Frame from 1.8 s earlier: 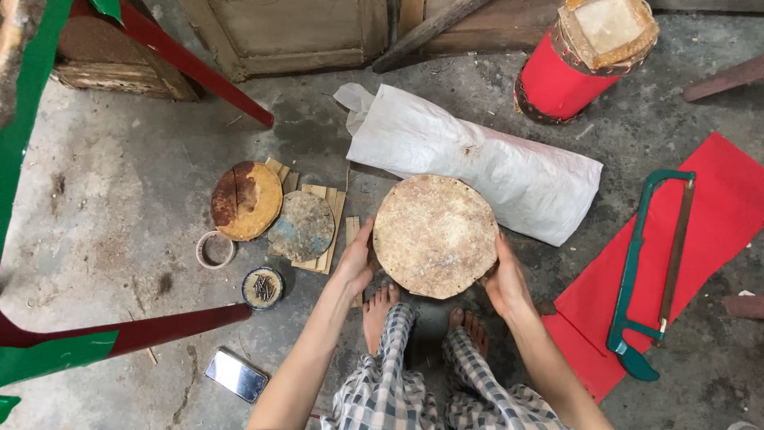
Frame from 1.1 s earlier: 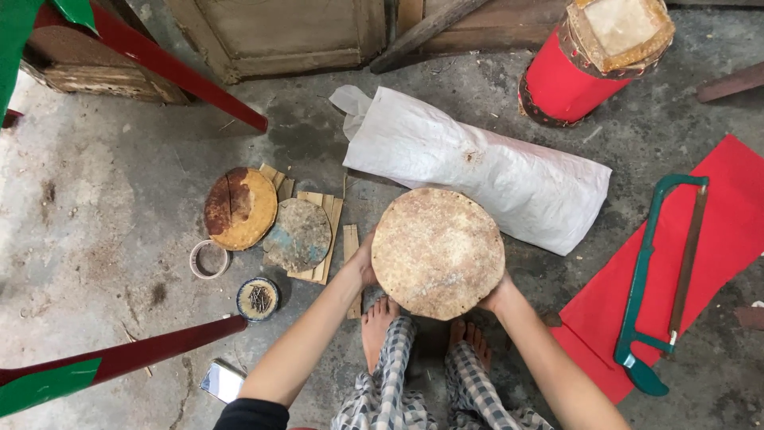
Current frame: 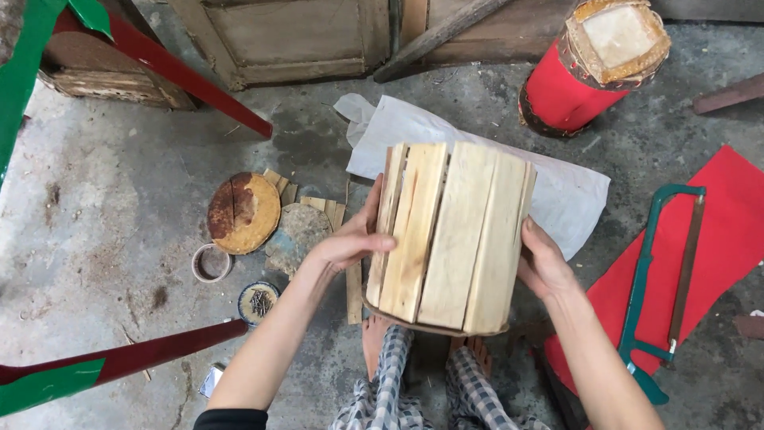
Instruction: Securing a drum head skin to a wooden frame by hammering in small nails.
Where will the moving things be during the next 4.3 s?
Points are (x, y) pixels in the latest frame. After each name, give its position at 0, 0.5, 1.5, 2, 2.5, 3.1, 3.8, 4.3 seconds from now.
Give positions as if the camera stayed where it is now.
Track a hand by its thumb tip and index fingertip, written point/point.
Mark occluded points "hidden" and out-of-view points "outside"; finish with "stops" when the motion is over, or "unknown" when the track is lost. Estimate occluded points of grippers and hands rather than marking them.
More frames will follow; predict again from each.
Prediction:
round yellowish drum skin with a slit: (243, 213) (243, 213) (243, 213) (243, 213) (243, 213) (241, 210) (388, 202) (445, 254)
left hand: (394, 244)/(380, 173) (394, 301)/(379, 207) (374, 272)/(373, 225) (397, 247)/(381, 221) (309, 270)/(285, 251) (240, 235)/(241, 238) (331, 250)/(341, 237) (382, 286)/(400, 265)
right hand: (531, 220)/(512, 204) (494, 291)/(509, 203) (494, 250)/(523, 218) (481, 267)/(511, 225) (498, 278)/(528, 254) (512, 314)/(517, 294) (532, 289)/(526, 271) (505, 270)/(516, 251)

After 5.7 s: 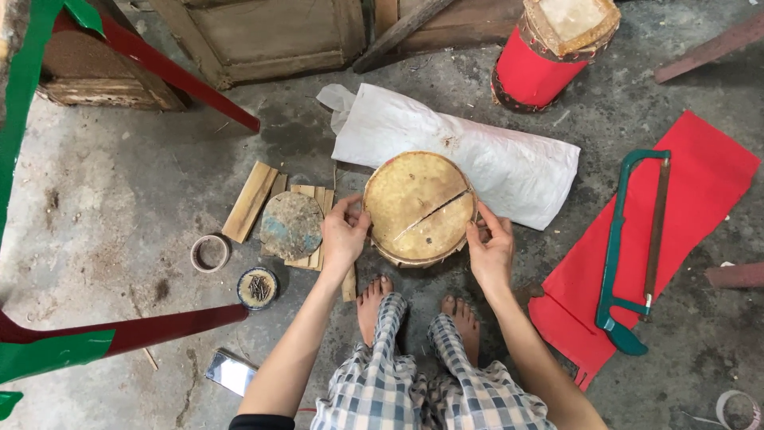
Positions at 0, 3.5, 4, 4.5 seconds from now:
round yellowish drum skin with a slit: (418, 207) (421, 228) stops
left hand: (365, 216)/(360, 200) (493, 343)/(516, 300) (357, 270)/(366, 237) (377, 232)/(358, 191)

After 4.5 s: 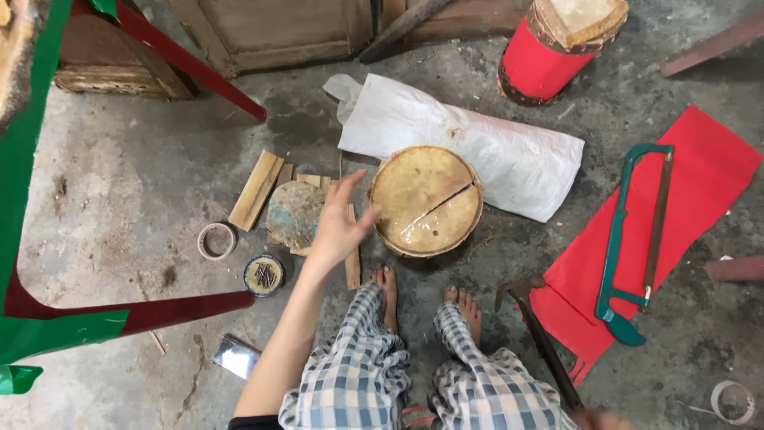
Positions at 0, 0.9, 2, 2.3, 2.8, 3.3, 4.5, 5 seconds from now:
round yellowish drum skin with a slit: (425, 201) (431, 181) (435, 180) (435, 181) (434, 182) (433, 184) (432, 182) (429, 180)
left hand: (382, 212)/(364, 171) (428, 221)/(383, 150) (443, 198)/(423, 141) (441, 199)/(422, 143) (440, 197)/(422, 142) (440, 197)/(422, 143) (424, 168)/(421, 139) (402, 158)/(418, 135)
right hand: (581, 392)/(585, 381) (446, 210)/(488, 179) (460, 200)/(488, 178) (462, 198)/(484, 176) (472, 196)/(485, 183) (473, 192)/(484, 178) (478, 191)/(486, 173) (486, 188)/(487, 172)

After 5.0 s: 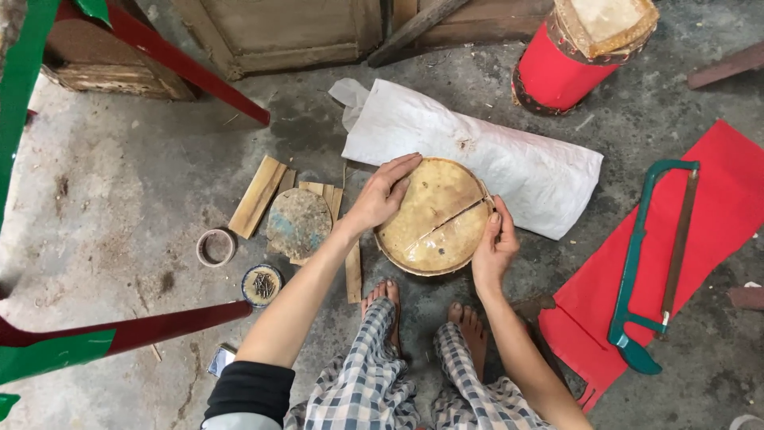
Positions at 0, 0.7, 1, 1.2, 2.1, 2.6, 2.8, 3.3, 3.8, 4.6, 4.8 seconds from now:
left hand: (405, 181)/(423, 158) (409, 181)/(421, 155) (409, 181)/(422, 156) (410, 180)/(426, 155) (427, 187)/(424, 152) (427, 188)/(426, 155) (428, 187)/(425, 155) (426, 188)/(423, 157) (428, 189)/(426, 159) (410, 180)/(415, 159) (410, 184)/(417, 161)
right hand: (495, 216)/(496, 197) (470, 226)/(497, 202) (471, 223)/(496, 201) (471, 221)/(496, 196) (477, 229)/(494, 212) (489, 217)/(498, 211) stops

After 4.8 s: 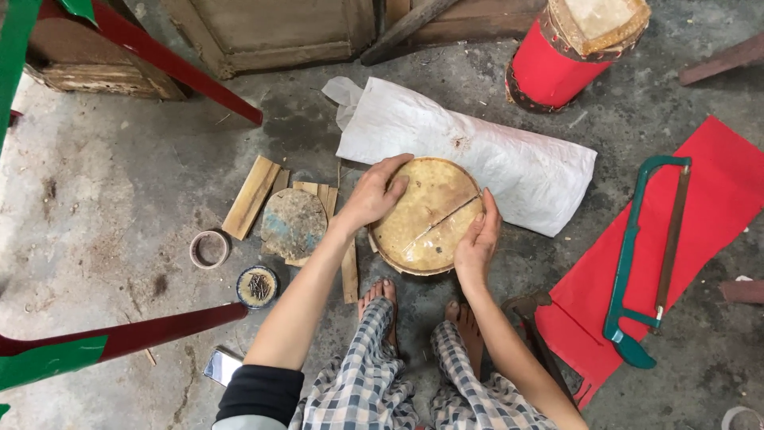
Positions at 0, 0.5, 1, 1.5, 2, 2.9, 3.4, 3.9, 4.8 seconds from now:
left hand: (406, 180)/(412, 157) (448, 176)/(456, 155) (447, 184)/(461, 169) (456, 195)/(464, 170) (454, 194)/(466, 173) (458, 189)/(465, 173) (386, 144)/(389, 116) (373, 216)/(369, 191) (380, 191)/(381, 167)
right hand: (482, 214)/(485, 188) (479, 213)/(482, 188) (477, 211)/(482, 186) (474, 210)/(481, 185) (470, 209)/(471, 180) stops

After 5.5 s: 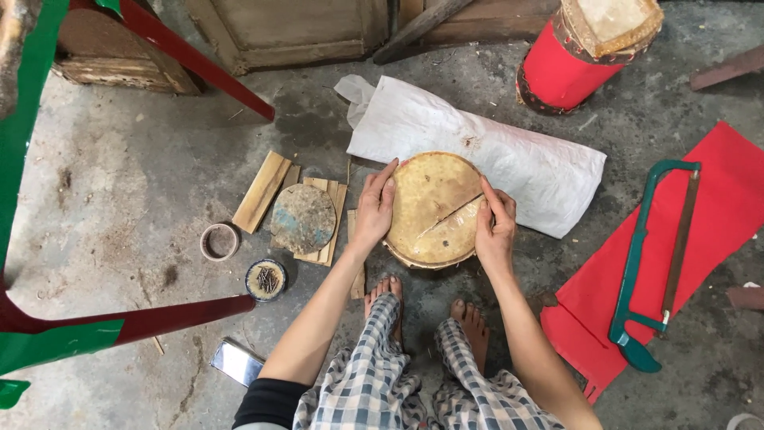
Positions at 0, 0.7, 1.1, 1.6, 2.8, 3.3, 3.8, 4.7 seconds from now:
left hand: (393, 181)/(398, 161) (394, 179)/(400, 159) (400, 177)/(404, 162) (417, 186)/(407, 158) (415, 181)/(409, 157) (414, 182)/(409, 157) (413, 181)/(409, 156) (397, 179)/(406, 156)
right hand: (481, 204)/(482, 179) (478, 198)/(481, 177) (489, 199)/(487, 181) (495, 215)/(502, 189) (485, 216)/(502, 187) (492, 201)/(492, 175) (485, 195)/(486, 177) (479, 190)/(483, 163)

